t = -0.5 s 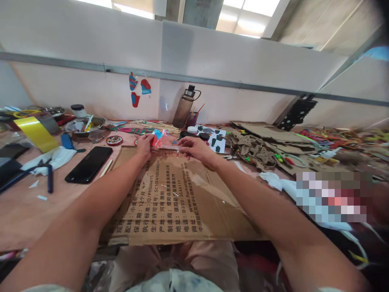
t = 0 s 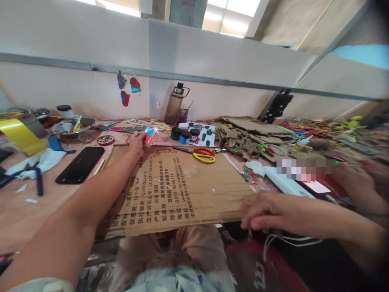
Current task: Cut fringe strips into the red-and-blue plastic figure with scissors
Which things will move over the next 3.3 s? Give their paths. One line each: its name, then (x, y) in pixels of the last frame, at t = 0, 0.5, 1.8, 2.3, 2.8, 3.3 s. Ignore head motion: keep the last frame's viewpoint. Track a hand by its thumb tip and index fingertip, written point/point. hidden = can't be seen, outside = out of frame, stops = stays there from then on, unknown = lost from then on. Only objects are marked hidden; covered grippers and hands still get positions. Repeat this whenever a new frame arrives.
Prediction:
red-and-blue plastic figure: hidden (150, 135) (160, 137) (177, 151) (175, 139) (162, 128)
scissors with yellow and red handles: (199, 154) (199, 154) (195, 134) (192, 147) (201, 138) (191, 145)
right hand: (245, 223)/(248, 238) (293, 288)/(270, 283) (183, 136)/(187, 128) (179, 147)/(181, 139) (186, 136)/(185, 129) (180, 140)/(178, 138)

